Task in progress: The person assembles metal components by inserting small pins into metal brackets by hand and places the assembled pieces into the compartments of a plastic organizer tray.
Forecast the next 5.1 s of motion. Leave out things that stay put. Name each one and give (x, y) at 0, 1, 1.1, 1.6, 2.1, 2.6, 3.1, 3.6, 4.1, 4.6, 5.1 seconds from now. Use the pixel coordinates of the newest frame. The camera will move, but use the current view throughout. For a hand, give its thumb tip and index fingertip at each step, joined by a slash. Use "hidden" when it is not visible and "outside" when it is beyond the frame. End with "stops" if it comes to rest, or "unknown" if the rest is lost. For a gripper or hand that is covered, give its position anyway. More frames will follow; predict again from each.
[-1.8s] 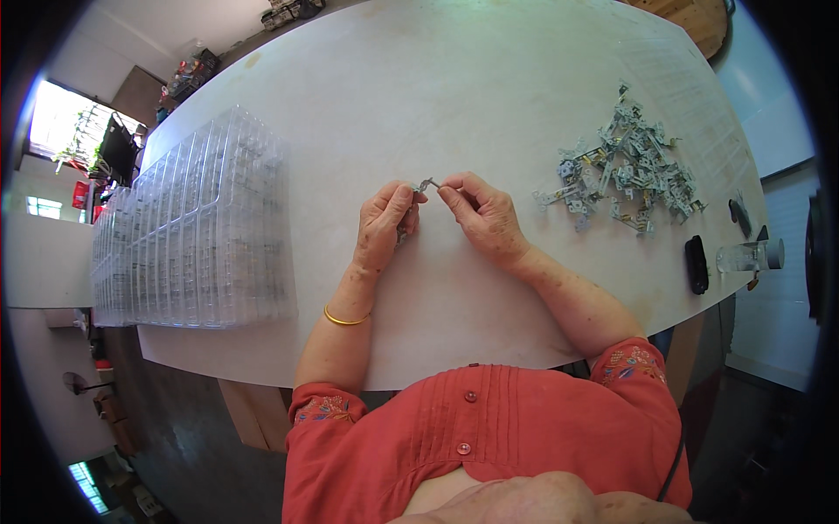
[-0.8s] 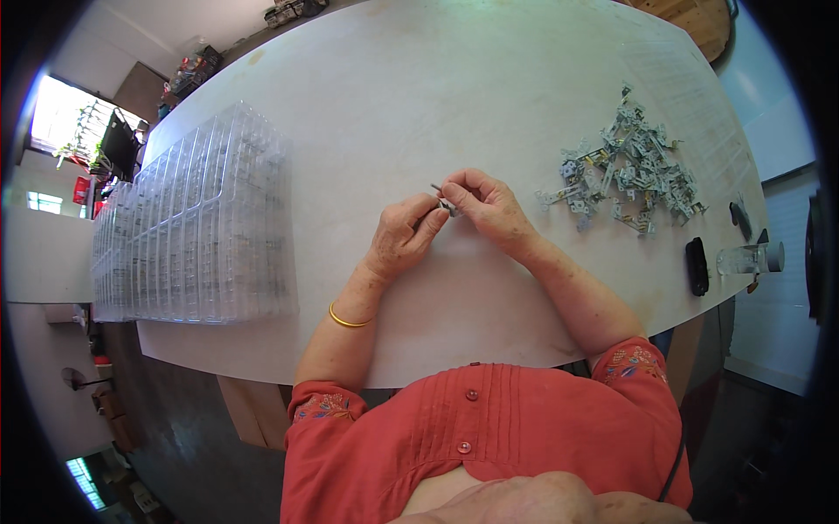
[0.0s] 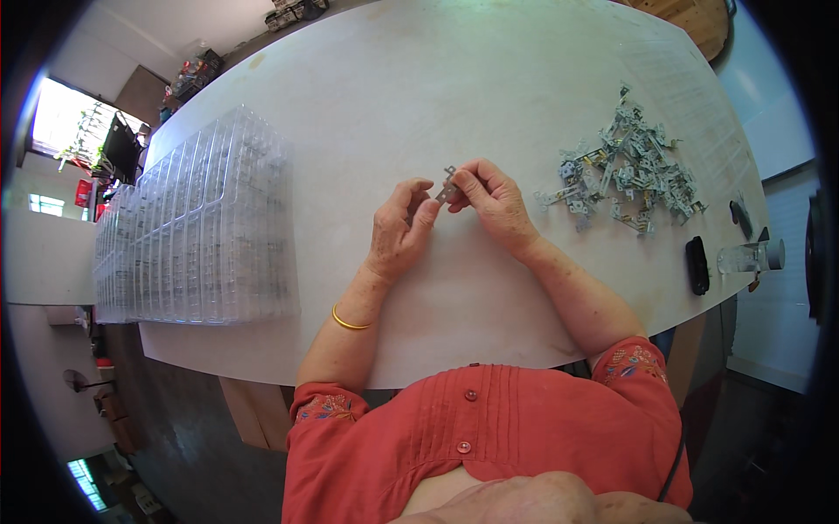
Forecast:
thin metal pin: (450, 172) (440, 185) (440, 186) (432, 197) (457, 162) (479, 151) (483, 141) (466, 156) (465, 166) (465, 170) (467, 172)
metal bracket: (446, 191) (432, 175) (433, 175) (439, 184) (449, 194) (461, 185) (428, 186) (134, 195) (143, 191) (155, 189) hidden
left hand: (435, 203)/(429, 192) (426, 196)/(425, 173) (427, 197)/(424, 173) (431, 200)/(429, 174) (428, 204)/(440, 193) (455, 202)/(445, 189) (413, 209)/(404, 205) (135, 206)/(138, 206) (142, 207)/(139, 211) (157, 197)/(149, 204) (155, 204)/(150, 204)
right hand: (460, 173)/(454, 182) (452, 193)/(454, 189) (452, 194)/(453, 189) (444, 204)/(446, 201) (467, 169)/(460, 170) (484, 160)/(478, 162) (488, 152)/(481, 151) (473, 165)/(468, 167) (472, 173)/(469, 175) (474, 177)/(471, 178) (474, 180)/(471, 181)

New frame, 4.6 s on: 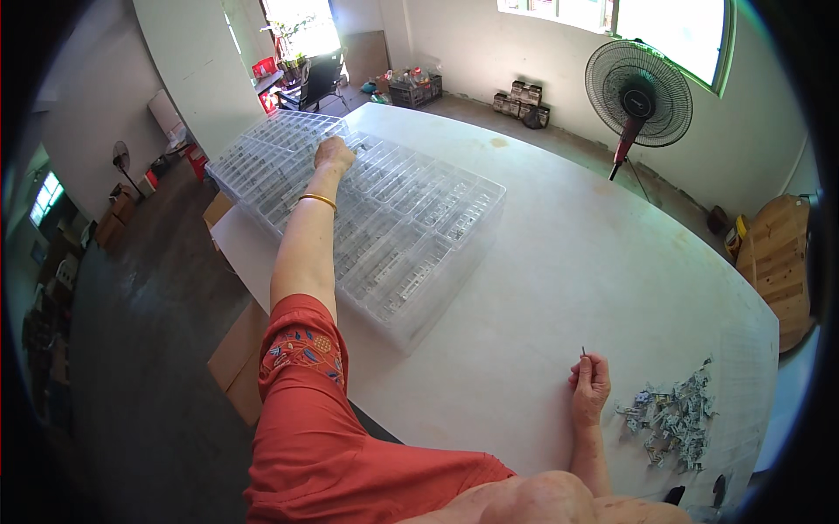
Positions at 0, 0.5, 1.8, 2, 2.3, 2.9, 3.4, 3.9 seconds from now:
thin metal pin: (583, 351) (583, 354) (489, 426) (491, 427) (492, 427) (547, 381) (582, 345) (596, 345)
metal bracket: hidden hidden (628, 408) (629, 407) (636, 408) (577, 365) (568, 368) (572, 360)
left hand: (352, 154)/(339, 150) (347, 157)/(340, 152) (611, 402)/(620, 388) (616, 401)/(620, 394) (625, 400)/(625, 396) (560, 360)/(557, 359) (558, 339)/(552, 344) (566, 341)/(572, 349)
right hand: (584, 360)/(582, 359) (584, 362)/(581, 361) (499, 433)/(501, 431) (501, 433)/(503, 432) (503, 433)/(504, 431) (539, 407)/(541, 402) (584, 354)/(582, 353) (596, 355)/(593, 353)

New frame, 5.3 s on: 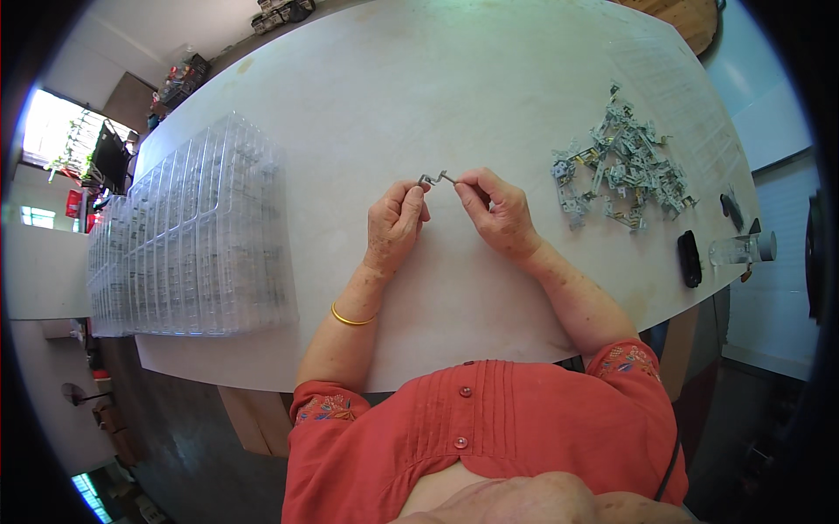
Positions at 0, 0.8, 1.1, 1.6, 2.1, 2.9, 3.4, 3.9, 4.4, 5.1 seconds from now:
thin metal pin: (450, 179) (446, 179) (445, 180) (465, 162) (449, 176) (448, 177) (455, 177) (446, 193) (477, 152) (445, 180)
metal bracket: (425, 183) (432, 187) (436, 190) (426, 181) (423, 180) (433, 186) (450, 199) (436, 192) (445, 175) (423, 183)
left hand: (417, 188)/(429, 191) (425, 195)/(427, 190) (431, 198)/(431, 194) (419, 189)/(431, 192) (412, 184)/(428, 189) (423, 191)/(435, 193) (435, 202)/(445, 205) (424, 190)/(440, 201) (429, 191)/(439, 167) (411, 184)/(427, 196)
right hand: (462, 191)/(464, 186) (459, 187)/(456, 181) (456, 191)/(453, 184) (468, 174)/(468, 175) (457, 185)/(458, 187) (461, 183)/(455, 184) (464, 184)/(458, 193) (458, 198)/(456, 195) (485, 162)/(476, 165) (453, 189)/(452, 192)

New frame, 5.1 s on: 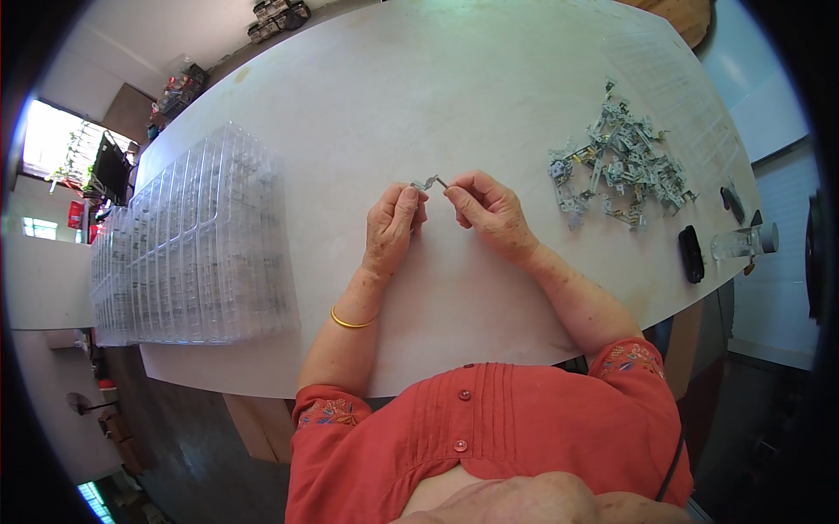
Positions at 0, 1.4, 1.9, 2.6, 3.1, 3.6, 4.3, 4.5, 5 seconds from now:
thin metal pin: (442, 183) (462, 153) (445, 188) (446, 191) (445, 194) (452, 187) (461, 177) (444, 196) (448, 194)
metal bracket: (421, 187) (443, 201) (422, 188) (437, 202) (444, 210) (441, 204) (438, 183) (438, 183) (445, 188)
left hand: (409, 189)/(425, 201) (435, 204)/(435, 210) (408, 189)/(424, 204) (424, 199)/(434, 212) (442, 215)/(438, 218) (443, 212)/(435, 211) (434, 206)/(436, 183) (434, 206)/(431, 178) (442, 213)/(434, 179)
right hand: (451, 193)/(450, 196) (461, 165)/(459, 171) (453, 197)/(449, 202) (457, 199)/(453, 203) (457, 201)/(448, 200) (455, 200)/(449, 198) (467, 188)/(466, 183) (456, 203)/(456, 197) (459, 205)/(458, 198)

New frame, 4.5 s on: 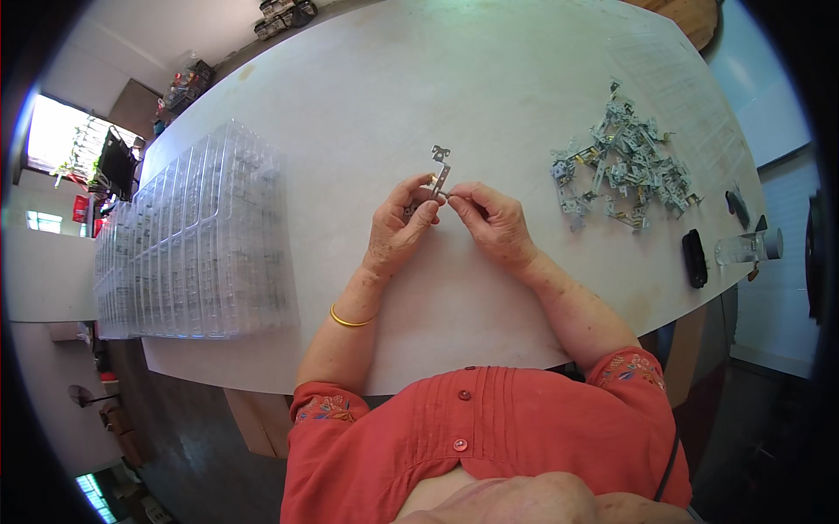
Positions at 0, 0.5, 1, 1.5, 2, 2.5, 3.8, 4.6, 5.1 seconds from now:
thin metal pin: (444, 195) (448, 193) (440, 205) (463, 170) (481, 164) (493, 151) (476, 163) (479, 163) hidden
metal bracket: (439, 182) (446, 186) (442, 187) (452, 199) (461, 194) (430, 167) (156, 272) hidden hidden
left hand: (434, 205)/(432, 176) (442, 211)/(435, 177) (438, 210)/(432, 180) (442, 209)/(445, 193) (454, 209)/(448, 200) (421, 187)/(414, 180) (155, 278)/(156, 280) (216, 280)/(212, 325) outside/(329, 492)
right hand: (456, 202)/(457, 196) (460, 204)/(458, 197) (456, 210)/(454, 207) (472, 177)/(464, 175) (488, 172)/(481, 172) (500, 161)/(491, 161) (482, 173)/(476, 173) stops

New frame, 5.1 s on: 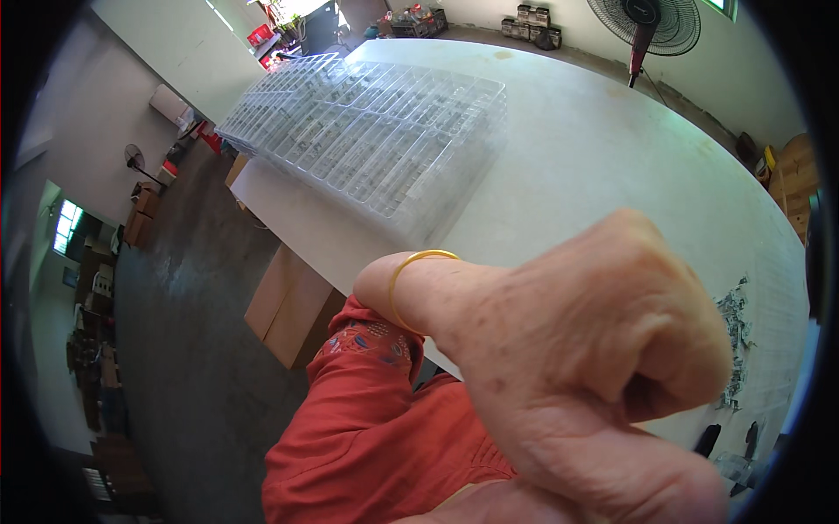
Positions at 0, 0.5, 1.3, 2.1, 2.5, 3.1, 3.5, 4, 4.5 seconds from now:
thin metal pin: hidden hidden hidden hidden hidden hidden hidden (555, 279) (620, 256)
metal bracket: (692, 304) (692, 304) (692, 304) (692, 304) (690, 306) (682, 292) (686, 294) (638, 225) (602, 252)
left hand: (651, 373)/(648, 328) (520, 335)/(605, 261) (745, 356)/(686, 338) (678, 300)/(676, 292) (674, 307)/(674, 300) (672, 280)/(666, 275) (674, 287)/(670, 283) (617, 217)/(609, 218) (576, 245)/(562, 243)
right hand: (625, 269)/(621, 266) (620, 265)/(618, 264) (589, 253)/(588, 249) (565, 283)/(561, 281) (568, 286)/(568, 284) (568, 284)/(568, 281) (565, 286)/(566, 286) (566, 287)/(567, 287) (621, 263)/(616, 263)

